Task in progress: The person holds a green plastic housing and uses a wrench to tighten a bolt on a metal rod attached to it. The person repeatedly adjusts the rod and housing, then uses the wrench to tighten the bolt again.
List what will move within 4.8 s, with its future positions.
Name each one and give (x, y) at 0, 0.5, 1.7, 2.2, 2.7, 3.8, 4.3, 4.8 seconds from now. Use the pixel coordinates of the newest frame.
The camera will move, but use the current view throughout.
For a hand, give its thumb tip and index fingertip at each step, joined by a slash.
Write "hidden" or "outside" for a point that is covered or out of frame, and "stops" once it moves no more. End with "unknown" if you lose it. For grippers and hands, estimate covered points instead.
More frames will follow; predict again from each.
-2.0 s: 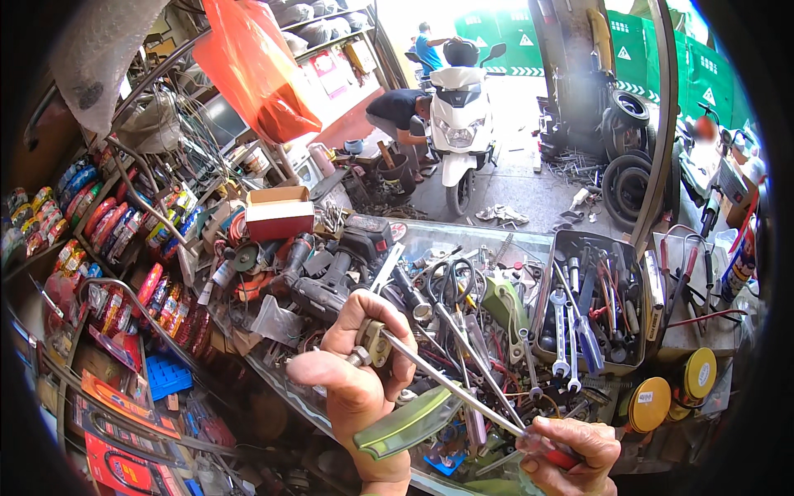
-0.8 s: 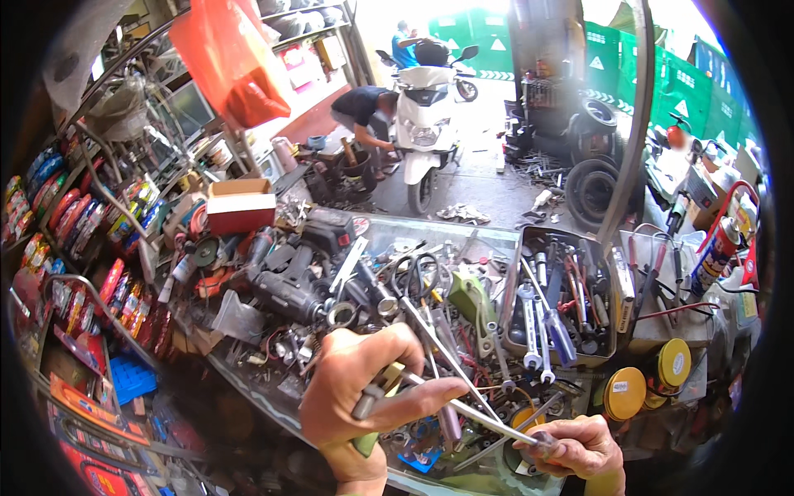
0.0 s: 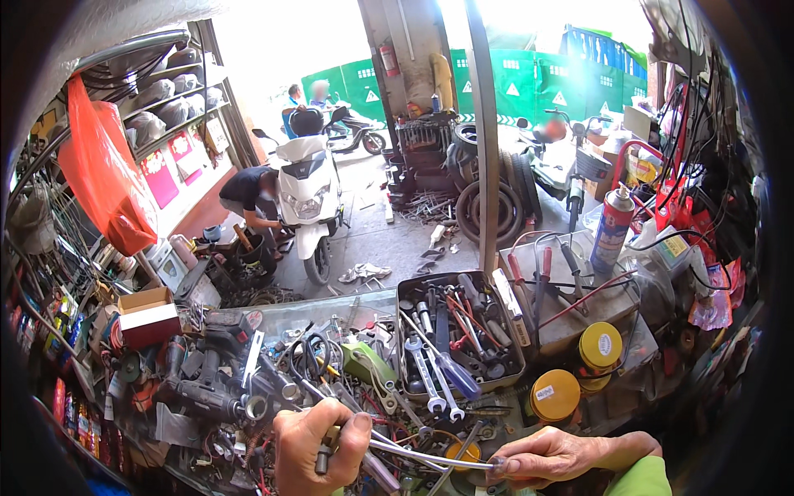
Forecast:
green side mirror with metal stem: (330, 444) (343, 442) (314, 469) outside hidden hidden hidden hidden
long red-handled screwdriver: (453, 463) (464, 456) (547, 345) (430, 430) hidden hidden hidden hidden
left hand: (371, 411)/(355, 433) (377, 404)/(369, 425) (257, 405)/(272, 427) outside outside outside outside outside
right hand: (509, 462)/(482, 477) (523, 463)/(500, 474) (571, 398)/(506, 428) (474, 480)/(439, 485) unknown

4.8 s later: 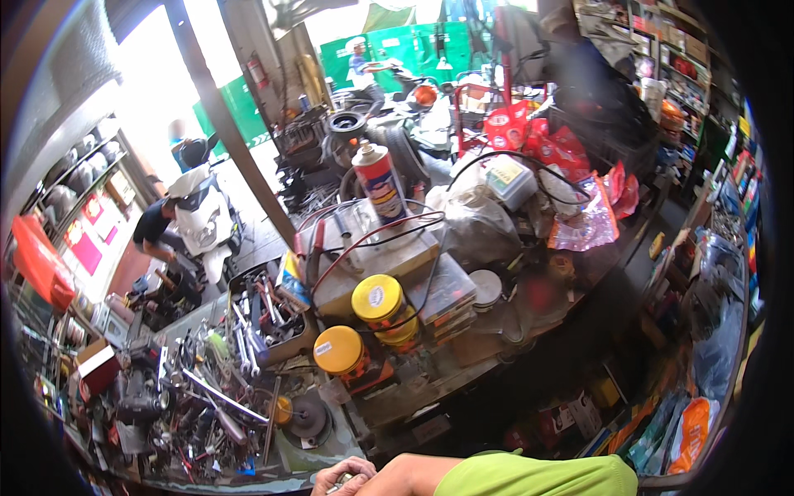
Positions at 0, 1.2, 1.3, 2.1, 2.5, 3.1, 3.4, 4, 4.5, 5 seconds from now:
green side mirror with metal stem: hidden (179, 446) (178, 445) (163, 429) (164, 430) (162, 425) (167, 425) (185, 435) (176, 422) (160, 403)
long red-handled screwdriver: hidden (221, 413) (220, 419) (222, 440) (228, 438) (220, 438) (224, 444) (242, 452) (245, 438) (235, 430)
left hand: (363, 475)/(372, 470) (119, 416)/(148, 394) (120, 417)/(149, 393) (127, 435)/(158, 394) (129, 431)/(159, 392) (144, 422)/(158, 395) (155, 421)/(170, 407) (192, 422)/(184, 429) (188, 410)/(180, 415) (172, 391)/(162, 397)

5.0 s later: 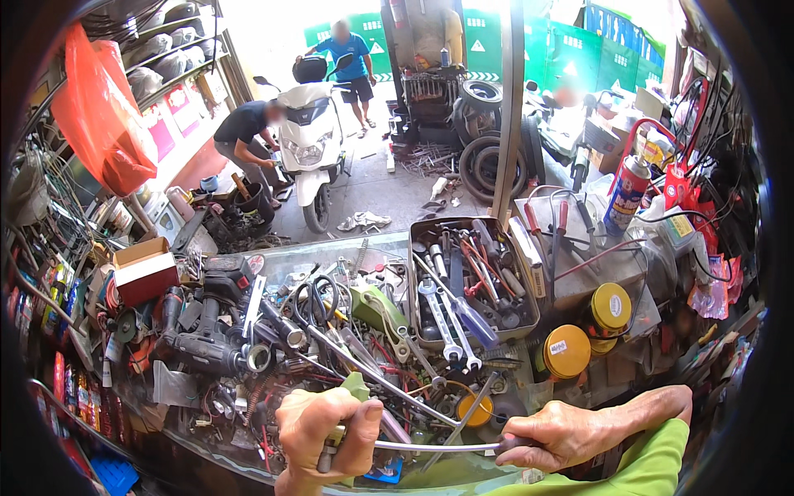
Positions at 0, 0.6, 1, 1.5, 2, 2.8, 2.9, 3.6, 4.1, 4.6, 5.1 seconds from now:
green side mirror with metal stem: (347, 422) (336, 400) (343, 370) (332, 356) (360, 353) (395, 378) (393, 375) (385, 373) (384, 361) (371, 359) (388, 359)
long red-handled screwdriver: (457, 448) (451, 424) (442, 362) (460, 313) (480, 276) (490, 293) stops
left hand: (380, 401)/(358, 412) (384, 372)/(354, 379) (325, 379)/(316, 311) (306, 332)/(295, 299) (342, 347)/(328, 305) (407, 396)/(404, 349) (404, 397)/(403, 346) (380, 383)/(397, 345) (391, 376)/(400, 340) (377, 364)/(371, 341) (382, 372)/(384, 367)
right hand: (500, 467)/(511, 450) (495, 441)/(495, 439) (481, 390)/(462, 423) (476, 356)/(484, 322) (491, 315)/(492, 294) (409, 388)/(413, 363) (408, 388)/(413, 364) (400, 377)/(399, 364) (400, 360)/(398, 356) (389, 367)/(387, 352) (402, 372)/(404, 343)

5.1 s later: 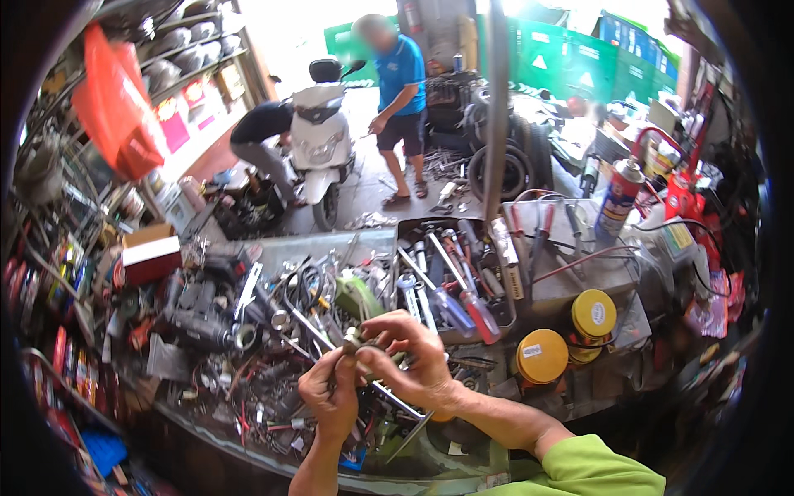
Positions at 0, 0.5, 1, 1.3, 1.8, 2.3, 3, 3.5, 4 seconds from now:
green side mirror with metal stem: (355, 342) (347, 363) (341, 366) (347, 366) (350, 362) (332, 357) (297, 354) (275, 357) (279, 378)
left hand: (349, 355)/(353, 351) (356, 369)/(351, 366) (354, 370)/(348, 365) (354, 372)/(349, 369) (343, 368)/(338, 364) (289, 350)/(304, 349) (254, 347)/(261, 351) (246, 355)/(248, 363) (251, 386)/(255, 375)
right hand: (364, 355)/(369, 327) (371, 359)/(371, 346) (380, 350)/(371, 339) (375, 359)/(375, 358) (369, 372)/(370, 345) (388, 347)/(396, 323) (386, 357)/(395, 343) (370, 403)/(381, 390) (375, 376)/(393, 367)

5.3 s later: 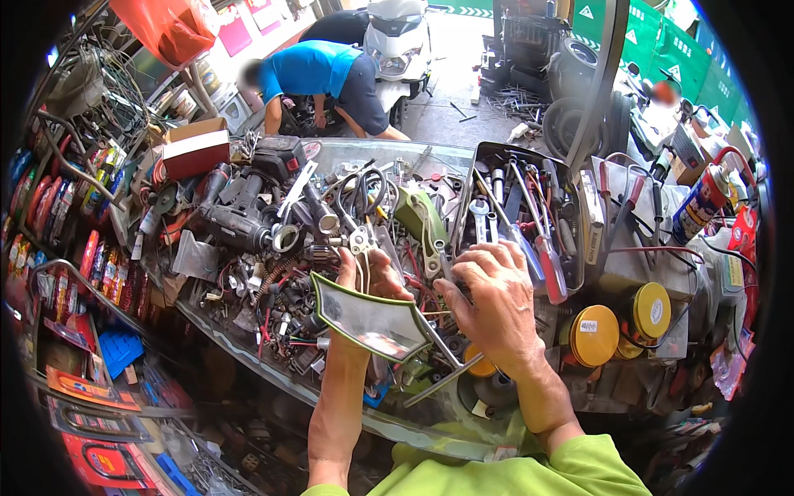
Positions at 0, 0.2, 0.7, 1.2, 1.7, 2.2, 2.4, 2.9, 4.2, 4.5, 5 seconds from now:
green side mirror with metal stem: (367, 315) (370, 322) (358, 333) (421, 315) (406, 279) (404, 304) (397, 328) (399, 318) (296, 280) stops
metal T-handle socket wrench: (419, 320) (419, 320) (419, 320) (419, 320) (419, 320) (419, 320) (419, 320) (419, 320) (419, 320) (419, 320) (399, 288)
left hand: (335, 252)/(380, 255) (335, 258)/(382, 261) (322, 272)/(369, 273) (355, 297)/(382, 289) (329, 275)/(355, 265) (357, 293)/(346, 265) (359, 298)/(327, 273) (377, 296)/(339, 244) (262, 283)/(286, 238) (280, 278)/(280, 245) (302, 268)/(292, 253)
right hand: (445, 286)/(459, 273) (417, 313)/(429, 294) (380, 373)/(386, 321) (462, 257)/(444, 281) (422, 295)/(436, 264) (418, 294)/(407, 283) (413, 299)/(397, 303) (414, 290)/(393, 287) (410, 320)/(423, 302) (417, 328)/(427, 315) (433, 345)/(444, 330)

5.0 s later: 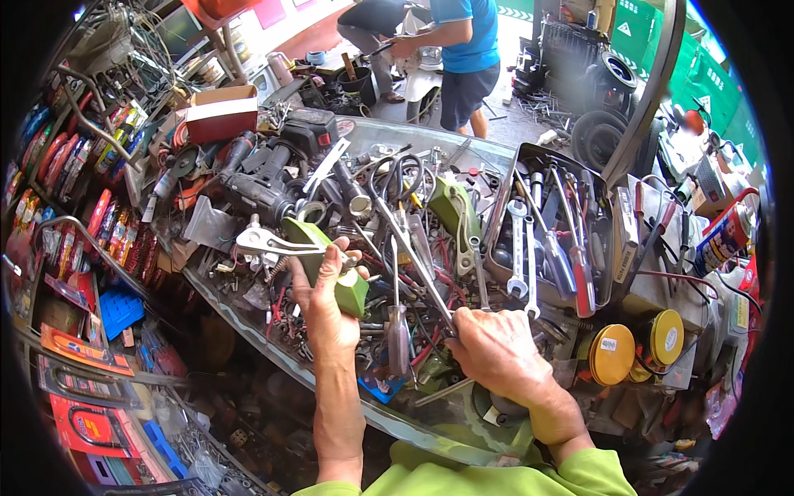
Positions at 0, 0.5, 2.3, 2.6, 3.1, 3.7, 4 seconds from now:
green side mirror with metal stem: (318, 260) (308, 258) (255, 252) (259, 250) (261, 250) (272, 276) (278, 274)
metal T-handle socket wrench: (428, 283) (418, 276) (433, 294) (429, 293) (432, 288) (484, 268) (449, 281)
left hand: (326, 250)/(316, 233) (331, 249)/(306, 237) (277, 257)/(258, 242) (283, 257)/(263, 242) (281, 254)/(259, 240) (259, 254)/(257, 245) (271, 252)/(262, 242)
right hand: (453, 345)/(466, 331) (455, 329)/(459, 302) (611, 273)/(582, 312) (607, 268)/(580, 309) (608, 262)/(575, 302) (459, 335)/(462, 327) (412, 371)/(426, 354)

